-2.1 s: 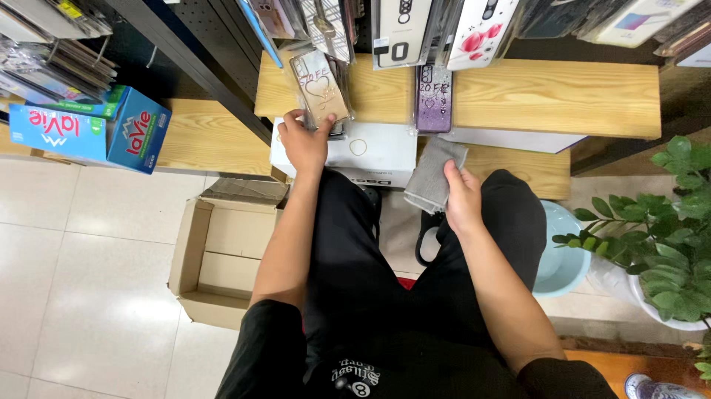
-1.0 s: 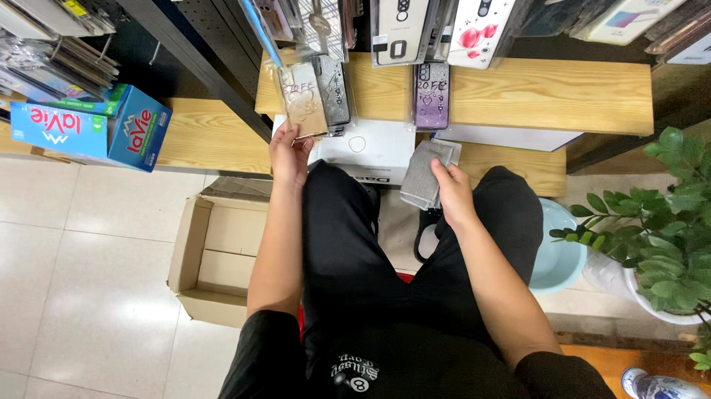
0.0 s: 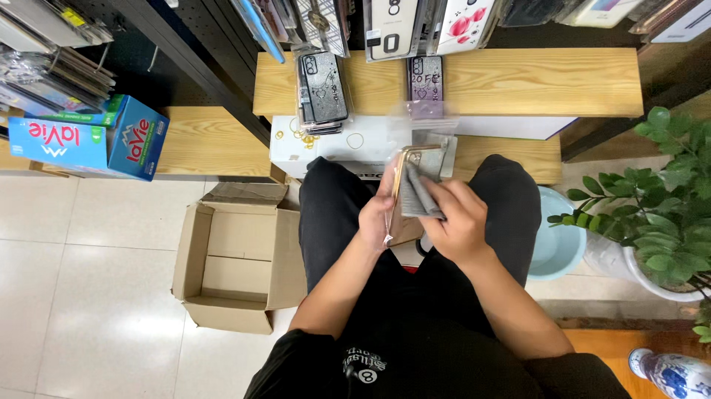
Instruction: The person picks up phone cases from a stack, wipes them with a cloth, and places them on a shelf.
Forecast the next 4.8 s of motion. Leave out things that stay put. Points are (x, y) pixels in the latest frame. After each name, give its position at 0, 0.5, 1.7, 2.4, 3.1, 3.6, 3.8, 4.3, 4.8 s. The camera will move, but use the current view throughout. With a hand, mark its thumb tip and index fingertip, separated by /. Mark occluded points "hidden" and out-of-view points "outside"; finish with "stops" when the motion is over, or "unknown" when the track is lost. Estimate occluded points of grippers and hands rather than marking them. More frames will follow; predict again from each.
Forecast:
gold glitter phone case in clear plastic bag: (420, 177) (424, 217) (395, 191) (411, 220) (393, 209) (393, 207) (410, 216) (412, 228) (408, 235)
gray cleaning cloth: (420, 193) (409, 173) (394, 261) (395, 172) (388, 244) (405, 269) (448, 207) (429, 172) (386, 210)
left hand: (393, 201)/(406, 152) (386, 188)/(430, 186) (368, 177)/(403, 155) (396, 217)/(416, 197) (364, 188)/(383, 145) (376, 189)/(370, 145) (403, 213)/(397, 157) (421, 233)/(416, 178) (414, 215)/(414, 178)
right hand: (416, 195)/(423, 180) (407, 184)/(403, 158) (393, 269)/(373, 262) (385, 187)/(383, 164) (381, 260)/(364, 247) (408, 269)/(394, 257) (457, 211)/(458, 187) (432, 184)/(439, 160) (378, 227)/(373, 205)

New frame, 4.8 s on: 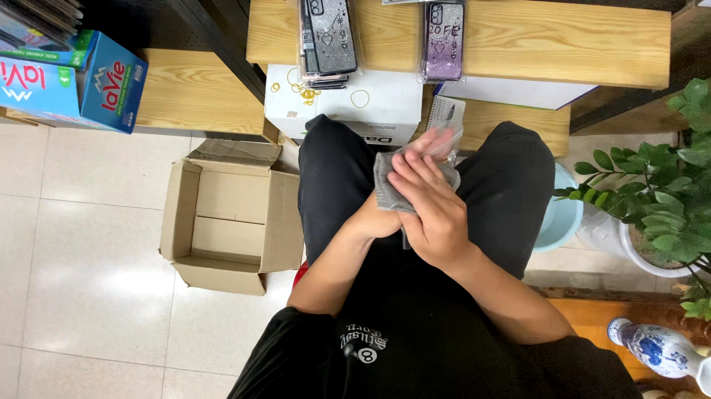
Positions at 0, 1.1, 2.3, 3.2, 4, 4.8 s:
gold glitter phone case in clear plastic bag: (418, 206) (411, 212) (422, 200) (411, 189) (420, 149) (402, 151)
gray cleaning cloth: (402, 181) (407, 174) (435, 146) (397, 216) (395, 208) (487, 163)
left hand: (425, 186)/(429, 145) (422, 196)/(433, 140) (425, 170)/(445, 157) (384, 150)/(398, 116) (358, 129)/(427, 120) (376, 186)/(393, 126)
right hand: (392, 199)/(388, 174) (400, 187)/(392, 166) (437, 156)/(426, 136) (379, 233)/(371, 216) (377, 222)/(368, 207) (494, 155)/(499, 133)

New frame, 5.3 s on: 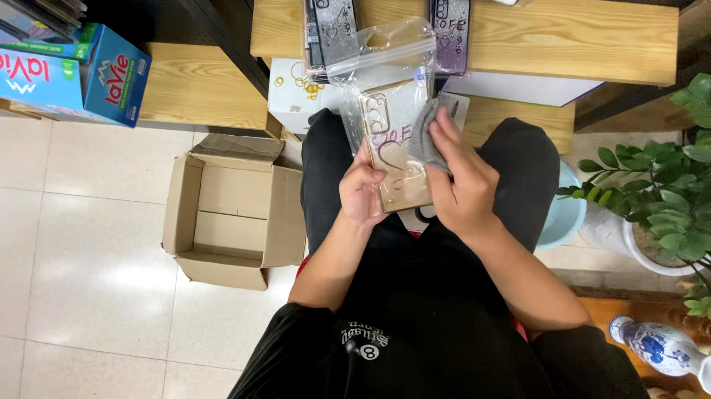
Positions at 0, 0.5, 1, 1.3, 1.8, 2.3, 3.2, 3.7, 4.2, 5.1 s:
gold glitter phone case in clear plastic bag: (397, 144) (378, 135) (387, 120) (385, 131) (364, 124) (354, 125) (413, 131) (434, 136) (440, 136) (425, 146)
gray cleaning cloth: (428, 137) (419, 199) (452, 181) (444, 176) (443, 191) (420, 170) (399, 214) (429, 185) (401, 187) (426, 167)
left hand: (380, 178)/(384, 120) (363, 162)/(364, 113) (395, 148)/(389, 116) (408, 155)/(401, 129) (393, 144)/(383, 125) (391, 144)/(379, 124) (398, 167)/(396, 122) (381, 148)/(405, 110) (364, 155)/(406, 132) (363, 160)/(401, 118)
right hand: (430, 154)/(433, 125) (425, 206)/(422, 185) (463, 183)/(471, 161) (448, 177)/(453, 156) (457, 192)/(459, 173) (423, 173)/(425, 154) (405, 215)/(392, 205) (434, 204)/(408, 185) (403, 211)/(384, 177) (433, 182)/(420, 156)

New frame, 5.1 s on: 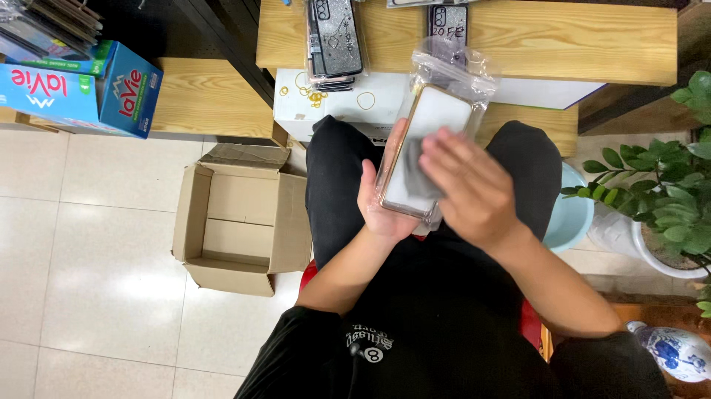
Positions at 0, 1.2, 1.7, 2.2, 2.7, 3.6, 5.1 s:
gold glitter phone case in clear plastic bag: (425, 147) (439, 179) (410, 170) (420, 177) (435, 199) (430, 217) (432, 211)
gray cleaning cloth: (424, 167) (445, 121) (463, 141) (432, 182) (463, 133) (412, 173) (443, 144)
left hand: (365, 163)/(401, 121) (411, 196)/(419, 131) (377, 177)/(395, 114) (401, 202)/(404, 118) (413, 201)/(431, 141) (432, 193)/(438, 140) (434, 192)/(429, 127)
right hand: (433, 182)/(419, 156) (472, 127)/(444, 108) (472, 151)/(476, 126) (444, 184)/(439, 168) (474, 139)/(474, 117) (422, 179)/(403, 163) (450, 148)/(447, 131)

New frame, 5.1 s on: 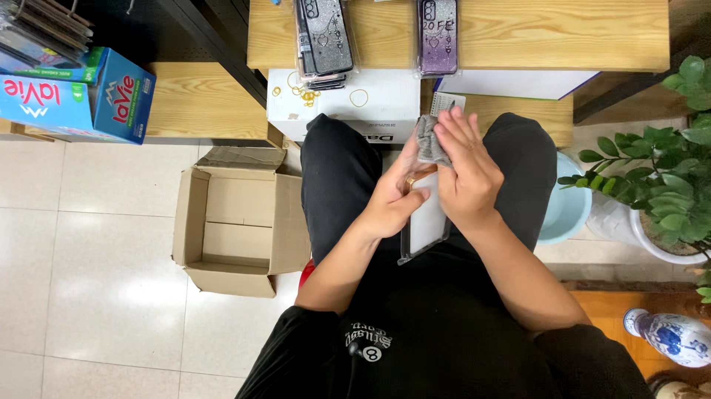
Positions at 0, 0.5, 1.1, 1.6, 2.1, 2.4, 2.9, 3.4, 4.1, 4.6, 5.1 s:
gold glitter phone case in clear plastic bag: (425, 207) (426, 205) (413, 183) (409, 190) (399, 186) (397, 180) (393, 178) (385, 165) (402, 141) (410, 125) (423, 134)
gray cleaning cloth: (433, 140) (455, 123) (449, 170) (466, 127) (396, 186) (392, 219) (390, 233) (441, 222) (476, 184) (460, 172) (453, 175)
left hand: (427, 188)/(419, 123) (426, 190)/(419, 125) (400, 145)/(356, 107) (373, 152)/(413, 117) (390, 121)/(433, 122) (341, 137)/(390, 105) (362, 167)/(379, 109) (355, 144)/(368, 107) (382, 134)/(393, 116) (388, 124)/(396, 116) (423, 158)/(410, 125)
right hand: (440, 143)/(436, 127) (461, 130)/(463, 110) (448, 150)/(440, 143) (470, 135)/(478, 107) (377, 206)/(364, 193) (380, 236)/(363, 227) (380, 252)/(364, 246) (444, 202)/(434, 192) (482, 156)/(463, 145) (472, 148)/(467, 142) (459, 151)/(452, 146)

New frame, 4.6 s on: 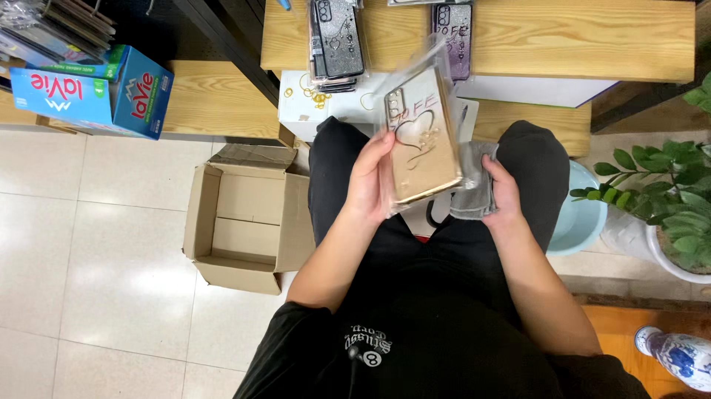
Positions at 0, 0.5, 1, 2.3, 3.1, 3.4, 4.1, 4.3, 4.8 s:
gold glitter phone case in clear plastic bag: (421, 134) (434, 145) (447, 169) (415, 159) (418, 170) (410, 153) (444, 69) (453, 49) (453, 46)
gray cleaning cloth: (472, 181) (464, 184) (453, 199) (495, 158) (412, 155) (407, 198) (487, 157) (470, 164) (472, 156)
left hand: (399, 132)/(408, 125) (433, 169)/(421, 135) (421, 178)/(430, 160) (400, 167)/(399, 146) (359, 156)/(415, 146) (375, 141)/(406, 137) (434, 58)/(424, 50) (443, 37)/(431, 27) (440, 38)/(417, 23)
right hand: (485, 158)/(480, 151) (472, 160)/(465, 154) (459, 172)/(453, 166) (507, 141)/(506, 134) (398, 186)/(383, 159) (392, 215)/(377, 204) (502, 134)/(492, 127) (486, 143)/(479, 139) (486, 137)/(481, 132)

